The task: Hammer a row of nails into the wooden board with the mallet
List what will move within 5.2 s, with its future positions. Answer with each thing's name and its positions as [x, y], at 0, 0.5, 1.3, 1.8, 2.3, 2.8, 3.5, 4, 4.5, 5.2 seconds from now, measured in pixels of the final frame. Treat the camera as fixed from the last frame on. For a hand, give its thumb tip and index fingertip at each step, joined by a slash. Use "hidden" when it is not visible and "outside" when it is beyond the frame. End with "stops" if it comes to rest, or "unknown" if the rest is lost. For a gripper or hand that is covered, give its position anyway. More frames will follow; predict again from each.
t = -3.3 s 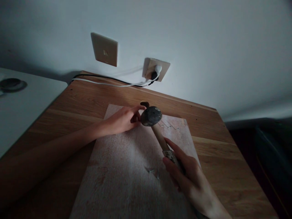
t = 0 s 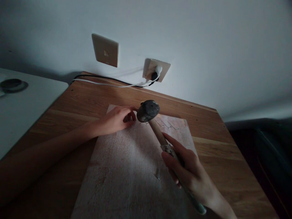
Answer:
rubber mallet with pale handle: [162, 139] [158, 141] [170, 156] [170, 157] [172, 158] [160, 141] [149, 138] [201, 161] [176, 161] [235, 157]
left hand: [134, 121]/[139, 116] [133, 120]/[141, 111] [165, 191]/[167, 189] [130, 118]/[131, 119] [127, 119]/[128, 121] [127, 120]/[128, 119] [126, 119]/[130, 113] [127, 121]/[131, 112] [130, 121]/[131, 114] [109, 135]/[110, 119]
right hand: [162, 152]/[159, 135] [159, 155]/[156, 137] [181, 174]/[176, 155] [181, 173]/[176, 155] [181, 175]/[177, 155] [162, 155]/[157, 136] [150, 153]/[147, 134] [208, 174]/[198, 165] [187, 171]/[177, 159] [192, 203]/[184, 187]

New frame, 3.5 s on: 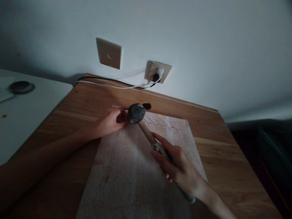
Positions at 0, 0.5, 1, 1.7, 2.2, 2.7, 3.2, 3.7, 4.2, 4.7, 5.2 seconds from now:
rubber mallet with pale handle: [151, 139] [206, 163] [183, 167] [158, 147] stops
pale wooden board: [142, 159] [142, 159] [142, 159] [142, 159] [148, 160] [211, 157] [210, 154] [214, 156] [198, 160] [147, 157] [142, 158]
left hand: [128, 120]/[132, 113] [129, 121]/[133, 112] [132, 121]/[133, 114] [112, 135]/[112, 119] [120, 152]/[114, 136] [184, 154]/[184, 144] [166, 139]/[174, 136] [186, 120]/[185, 114] [168, 120]/[167, 116] [120, 108]/[116, 109] [117, 106]/[116, 104]
right hand: [153, 152]/[149, 134] [209, 173]/[200, 165] [189, 169]/[179, 158] [194, 202]/[186, 186] [203, 196]/[202, 179] [259, 183]/[255, 175] [267, 192]/[260, 184] [270, 191]/[264, 185] [254, 188]/[249, 184] [216, 192]/[206, 184] [216, 195]/[206, 188]

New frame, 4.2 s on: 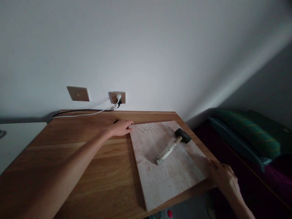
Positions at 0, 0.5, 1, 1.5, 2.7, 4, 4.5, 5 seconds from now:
pale wooden board: [167, 155] [122, 166] [117, 168] [116, 167] [114, 168] stops
left hand: [133, 129]/[133, 126] [91, 130]/[89, 132] [88, 129]/[89, 129] [87, 127]/[88, 127] [88, 129]/[88, 126] [101, 136]/[103, 136] stops
right hand: [206, 161]/[208, 161] [175, 173]/[172, 171] [173, 174]/[170, 173] [176, 177]/[173, 177] [183, 179]/[177, 181] [129, 129]/[127, 129] [118, 132]/[116, 131] [118, 133]/[117, 133]

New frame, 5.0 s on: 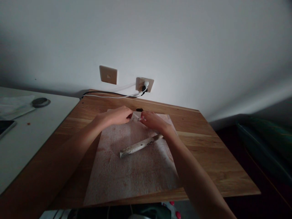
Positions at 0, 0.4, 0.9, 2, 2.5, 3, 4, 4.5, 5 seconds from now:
left hand: [128, 119]/[129, 121] [127, 118]/[129, 121] [130, 118]/[129, 120] [127, 117]/[128, 119] [129, 118]/[129, 120] [132, 125]/[129, 125] [138, 120]/[133, 122] [133, 118]/[133, 120] [133, 121]/[131, 120]
right hand: [142, 120]/[141, 120] [144, 118]/[141, 118] [145, 118]/[140, 118] [145, 117]/[140, 116] [146, 118]/[140, 116] [146, 116]/[140, 114] [143, 119]/[141, 119] [139, 119]/[138, 120] [141, 125]/[138, 125]

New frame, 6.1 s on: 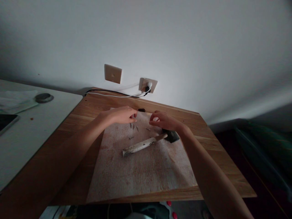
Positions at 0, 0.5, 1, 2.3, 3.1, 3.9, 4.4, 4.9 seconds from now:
pale wooden board: [141, 151] [141, 151] [141, 151] [134, 149] [87, 133] [95, 132] [93, 135] [90, 134]
left hand: [136, 121]/[134, 120] [136, 121]/[134, 120] [135, 121]/[134, 121] [85, 158]/[84, 153] [27, 133]/[27, 131] [29, 127]/[22, 130] [31, 129]/[32, 129] unknown
right hand: [150, 122]/[150, 123] [162, 119]/[165, 123] [151, 125]/[150, 127] [178, 163]/[175, 158] [138, 155]/[135, 154] [151, 148]/[149, 153] [139, 149]/[136, 142] [136, 143]/[132, 138]

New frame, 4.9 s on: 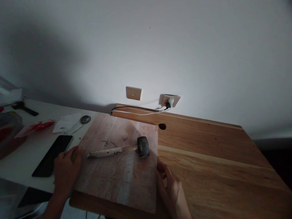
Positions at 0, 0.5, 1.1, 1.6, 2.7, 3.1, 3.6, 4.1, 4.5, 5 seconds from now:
rubber mallet with pale handle: [121, 150] [121, 150] [188, 173] [202, 184] [225, 192] stops
pale wooden board: [119, 156] [155, 165] [179, 175] stops
right hand: [158, 171]/[154, 163] [200, 177]/[197, 173] [237, 197]/[233, 196] [207, 192]/[189, 188] [225, 199]/[216, 187] [227, 199]/[217, 188] [225, 198]/[216, 187] stops

